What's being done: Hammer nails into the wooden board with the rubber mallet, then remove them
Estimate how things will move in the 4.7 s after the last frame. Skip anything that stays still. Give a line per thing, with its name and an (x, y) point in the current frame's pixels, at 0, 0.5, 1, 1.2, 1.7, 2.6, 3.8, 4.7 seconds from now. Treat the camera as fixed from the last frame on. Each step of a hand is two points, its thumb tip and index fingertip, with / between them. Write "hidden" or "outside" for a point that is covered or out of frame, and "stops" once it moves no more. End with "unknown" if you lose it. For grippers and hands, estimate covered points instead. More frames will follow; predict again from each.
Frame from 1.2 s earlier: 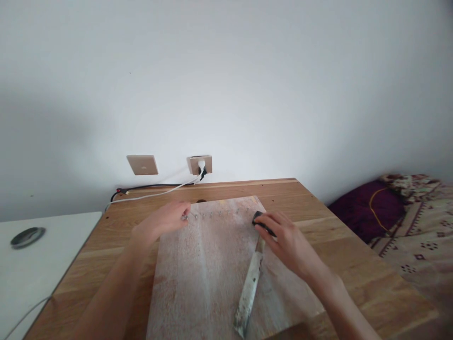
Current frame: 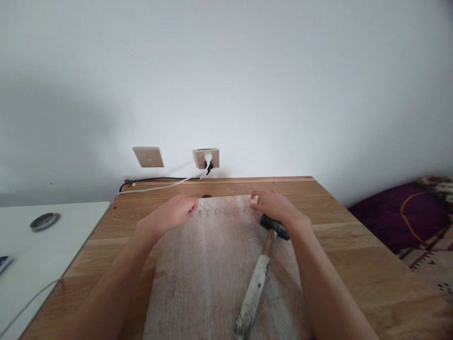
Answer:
left hand: (189, 211)/(190, 217) (192, 205)/(195, 212) (198, 210)/(200, 219) (199, 211)/(200, 218) (202, 210)/(203, 216) (209, 212)/(209, 217) stops
right hand: (250, 204)/(252, 201) (249, 205)/(250, 199) (256, 204)/(246, 200) (246, 207)/(244, 205) (238, 209)/(241, 208) (224, 212)/(227, 210) (216, 210)/(216, 212) (223, 202)/(218, 205)

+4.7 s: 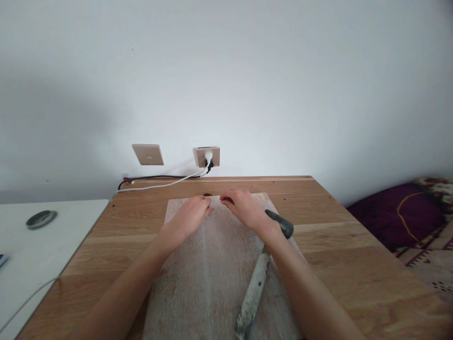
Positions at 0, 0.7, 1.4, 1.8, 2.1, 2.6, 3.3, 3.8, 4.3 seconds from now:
left hand: (210, 209)/(209, 214) (204, 211)/(206, 216) (201, 215)/(202, 219) (177, 206)/(177, 209) (180, 212)/(180, 215) (182, 220)/(185, 218) (223, 205)/(222, 205) (233, 221)/(226, 228) (222, 240)/(227, 245)
right hand: (223, 201)/(218, 204) (224, 201)/(219, 205) (224, 202)/(219, 206) (223, 202)/(218, 206) (224, 202)/(218, 206) (225, 202)/(219, 206) (232, 198)/(224, 200) (229, 200)/(217, 196) (231, 203)/(220, 195)

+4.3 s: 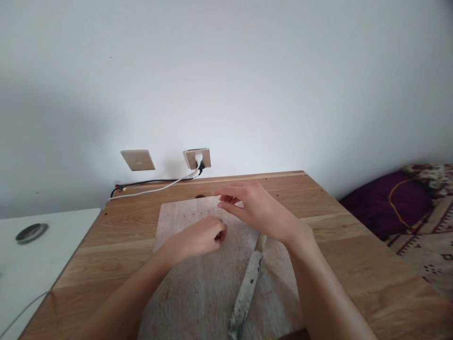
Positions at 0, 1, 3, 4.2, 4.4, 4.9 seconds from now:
rubber mallet with black head and white handle: (255, 261) (255, 261) (255, 261) (293, 276) stops
left hand: (215, 241)/(221, 246) outside/(175, 319) (139, 304)/(170, 275) (214, 232)/(217, 235) (218, 229)/(223, 230) (239, 222)/(239, 222)
right hand: (220, 204)/(208, 198) (304, 268)/(290, 254) (285, 291)/(278, 262) (292, 282)/(276, 271) (291, 282)/(277, 270) (296, 273)/(276, 273)

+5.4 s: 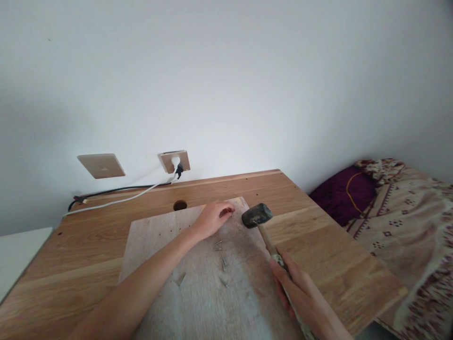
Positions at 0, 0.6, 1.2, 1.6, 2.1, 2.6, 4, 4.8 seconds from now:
rubber mallet with black head and white handle: (277, 261) (274, 261) (270, 255) (266, 253) (271, 257) (273, 257) hidden (256, 260)
left hand: (230, 215)/(234, 216) (228, 215)/(235, 217) (228, 217)/(236, 209) (227, 218)/(236, 207) (222, 239)/(223, 233) (220, 220)/(227, 223) (208, 219)/(219, 212) (205, 219)/(208, 219)
right hand: (270, 260)/(267, 251) (265, 258)/(263, 251) (260, 253)/(259, 243) (255, 252)/(254, 241) (260, 257)/(260, 248) (262, 254)/(260, 246) unknown

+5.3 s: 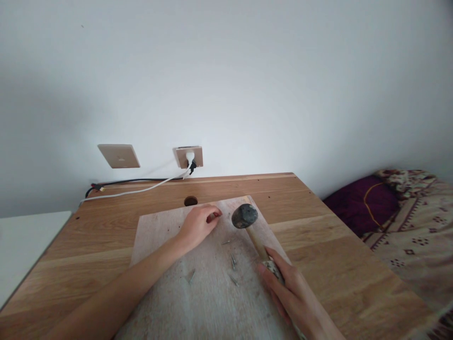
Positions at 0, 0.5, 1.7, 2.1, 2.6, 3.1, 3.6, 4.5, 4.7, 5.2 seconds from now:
rubber mallet with black head and white handle: (267, 263) (253, 255) (260, 256) (257, 256) (237, 255) (269, 252) (261, 260) (238, 261) (229, 258) (229, 259)
small metal nail: hidden hidden hidden hidden hidden hidden (226, 241) (200, 222) hidden hidden
left hand: (216, 219)/(221, 220) (215, 220)/(222, 210) (208, 218)/(214, 219) (208, 220)/(213, 223) (202, 222)/(213, 212) (228, 253)/(229, 257) (218, 246)/(226, 247) (198, 223)/(202, 223) (194, 224)/(203, 214) (191, 225)/(203, 208)
right hand: (260, 263)/(257, 252) (243, 254)/(239, 244) (253, 256)/(253, 246) (249, 258)/(250, 244) (231, 258)/(227, 246) (260, 252)/(258, 239) (255, 262)/(255, 249) (227, 263)/(226, 250) (219, 260)/(220, 246) (219, 261)/(220, 248)

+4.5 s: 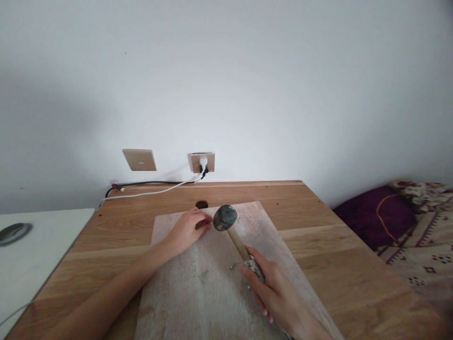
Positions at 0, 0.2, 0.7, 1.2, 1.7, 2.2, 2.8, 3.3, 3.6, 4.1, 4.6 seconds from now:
rubber mallet with black head and white handle: (249, 263) (240, 260) (240, 261) (266, 255) (265, 260) (256, 260) (241, 258) (230, 262) (229, 262) (231, 261) (256, 256)
small metal nail: hidden hidden hidden hidden (228, 258) (203, 225) (203, 226) hidden hidden hidden hidden
small metal nail: hidden hidden hidden hidden hidden hidden (204, 275) (204, 275) (204, 275) (204, 275) (221, 258)
left hand: (209, 224)/(214, 225) (206, 226)/(214, 217) (203, 227)/(214, 211) (228, 260)/(231, 263) (222, 261)/(224, 265) (199, 226)/(204, 226) (201, 227)/(205, 228) (196, 229)/(206, 217) (197, 229)/(205, 217) (197, 228)/(205, 217) (217, 253)/(225, 253)
right hand: (240, 264)/(237, 252) (232, 261)/(231, 249) (231, 262)/(231, 251) (256, 257)/(255, 247) (255, 260)/(253, 251) (247, 262)/(245, 252) (230, 261)/(231, 250) (223, 264)/(224, 249) (222, 268)/(222, 251) (222, 267)/(224, 251) (243, 255)/(243, 246)

